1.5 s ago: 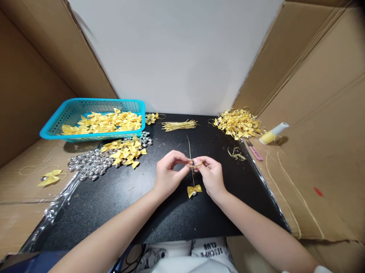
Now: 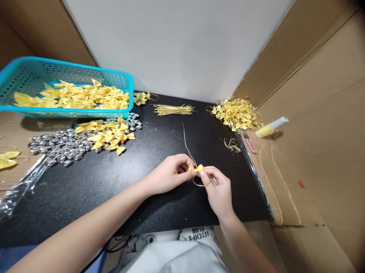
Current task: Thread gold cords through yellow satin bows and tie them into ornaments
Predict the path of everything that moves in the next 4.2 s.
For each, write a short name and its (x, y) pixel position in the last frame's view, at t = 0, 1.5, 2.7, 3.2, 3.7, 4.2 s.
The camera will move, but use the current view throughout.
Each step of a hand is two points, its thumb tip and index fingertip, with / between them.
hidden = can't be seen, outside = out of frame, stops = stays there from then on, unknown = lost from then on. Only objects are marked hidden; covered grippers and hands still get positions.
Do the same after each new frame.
left hand: (150, 175)/(145, 176) (154, 175)/(150, 177) (150, 173)/(145, 175) (152, 174)/(152, 171) (156, 176)/(156, 174) (156, 174)/(152, 177)

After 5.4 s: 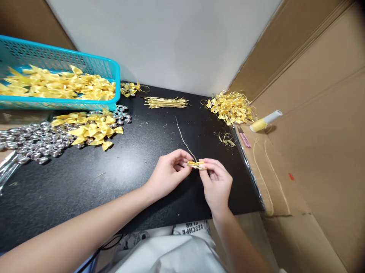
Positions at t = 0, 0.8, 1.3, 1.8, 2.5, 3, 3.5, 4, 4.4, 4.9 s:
yellow satin bow with silver bell: (195, 164) (194, 164) (196, 163) (196, 158) (193, 150) (193, 139) (194, 138) (201, 168) (196, 156) (188, 138)
thin gold cord: (188, 150) (188, 150) (190, 148) (189, 144) (190, 142) (210, 152) (207, 157) (208, 159) (204, 143) (195, 151)
left hand: (146, 170)/(145, 166) (150, 171)/(148, 170) (147, 171)/(148, 171) (143, 167)/(143, 171) (139, 161)/(138, 163) (137, 151)/(135, 154) (137, 149)/(135, 149) (138, 174)/(136, 171) (138, 164)/(133, 162) (133, 147)/(129, 149)
right hand: (155, 169)/(152, 171) (153, 169)/(150, 170) (153, 169)/(152, 170) (146, 167)/(144, 159) (142, 163)/(141, 169) (197, 175)/(192, 182) (178, 172)/(175, 178) (153, 143)/(155, 148) (156, 121)/(162, 130) (153, 142)/(154, 144)

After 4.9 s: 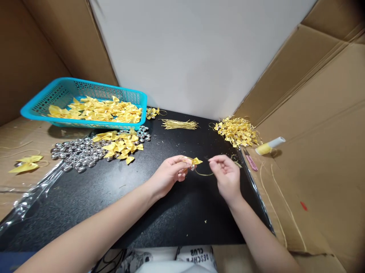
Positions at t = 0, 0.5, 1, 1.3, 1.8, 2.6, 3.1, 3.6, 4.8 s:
yellow satin bow with silver bell: (196, 162) (193, 161) (193, 162) (193, 163) (192, 162) (192, 166) (191, 166) (192, 168) (192, 169)
thin gold cord: (202, 174) (196, 176) stops
left hand: (147, 166)/(143, 168) (147, 166)/(144, 167) (149, 166)/(145, 170) (148, 167)/(145, 171) (148, 167)/(143, 171) (148, 171)/(145, 173) (148, 172)/(145, 174) (150, 175)/(146, 176) (151, 176)/(147, 178)
right hand: (164, 163)/(164, 164) (158, 170)/(157, 174) (157, 171)/(156, 174) (158, 171)/(157, 175) (159, 172)/(158, 175) (161, 174)/(160, 176) stops

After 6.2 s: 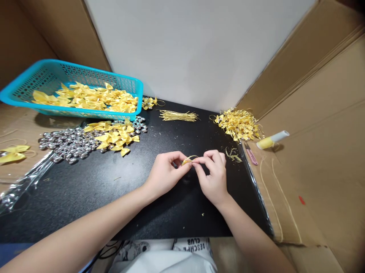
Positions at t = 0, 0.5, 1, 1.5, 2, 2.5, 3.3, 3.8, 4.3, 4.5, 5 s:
thin gold cord: (192, 156) (214, 155) (219, 154) (213, 156) (189, 157) (212, 153) (186, 147) (186, 147) (185, 149) (184, 150) (186, 154)
left hand: (145, 166)/(142, 170) (140, 161)/(137, 163) (141, 161)/(138, 164) (142, 160)/(139, 162) (148, 165)/(143, 164) (145, 167)/(145, 165) (148, 166)/(148, 164) (148, 166)/(148, 164) (149, 166)/(143, 166) (149, 166)/(139, 166) (152, 169)/(142, 170)
right hand: (150, 164)/(147, 166) (234, 153)/(230, 157) (231, 153)/(236, 153) (229, 157)/(230, 156) (152, 169)/(145, 166) (226, 151)/(227, 151) (154, 171)/(154, 176) (154, 171)/(154, 177) (152, 170)/(153, 176) stops

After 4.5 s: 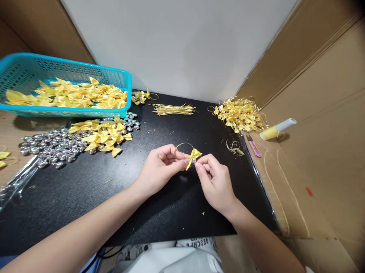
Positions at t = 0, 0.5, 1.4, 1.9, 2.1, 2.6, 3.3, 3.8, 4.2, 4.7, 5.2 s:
yellow satin bow with silver bell: (193, 158) (194, 160) (194, 158) (194, 157) (194, 156) (194, 156) (197, 156) (192, 154) (195, 156) (193, 167) (200, 162)
thin gold cord: (185, 143) (187, 148) (185, 143) (186, 143) (187, 142) (187, 142) (188, 146) (182, 140) (187, 144) (195, 155) (194, 150)
left hand: (146, 163)/(135, 164) (148, 167)/(138, 168) (145, 161)/(137, 164) (145, 164)/(138, 164) (144, 163)/(141, 159) (143, 163)/(141, 163) (143, 166)/(143, 168) (142, 162)/(140, 164) (142, 165)/(142, 168) (144, 172)/(143, 176) (146, 169)/(144, 172)
right hand: (150, 167)/(151, 174) (149, 168)/(149, 174) (149, 168)/(148, 174) (150, 167)/(149, 175) (149, 167)/(149, 174) (149, 167)/(150, 174) (150, 167)/(149, 173) (149, 166)/(147, 174) (156, 163)/(153, 160) (151, 165)/(148, 168) (161, 160)/(157, 164)

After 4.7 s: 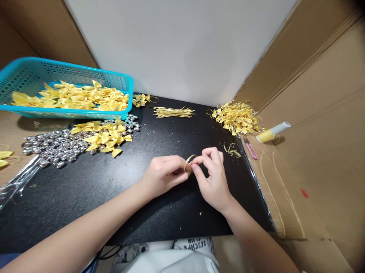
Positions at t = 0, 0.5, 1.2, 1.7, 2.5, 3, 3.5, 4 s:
yellow satin bow with silver bell: (189, 168) (196, 163) (196, 162) (194, 170) (196, 167) (191, 165) (192, 171) (193, 170)
thin gold cord: (190, 156) (189, 152) (195, 168) (192, 155) (194, 153) (197, 158) (194, 153) (192, 154)
left hand: (142, 172)/(141, 176) (143, 170)/(142, 173) (144, 172)/(143, 174) (150, 174)/(146, 173) (152, 177)/(145, 173) (154, 172)/(152, 169) (150, 171)/(149, 172) (152, 170)/(147, 174)
right hand: (149, 166)/(145, 169) (158, 161)/(154, 164) (162, 161)/(165, 161) (155, 163)/(156, 162) (161, 160)/(163, 159) (154, 161)/(156, 162) (158, 161)/(160, 161) (158, 163)/(159, 163)

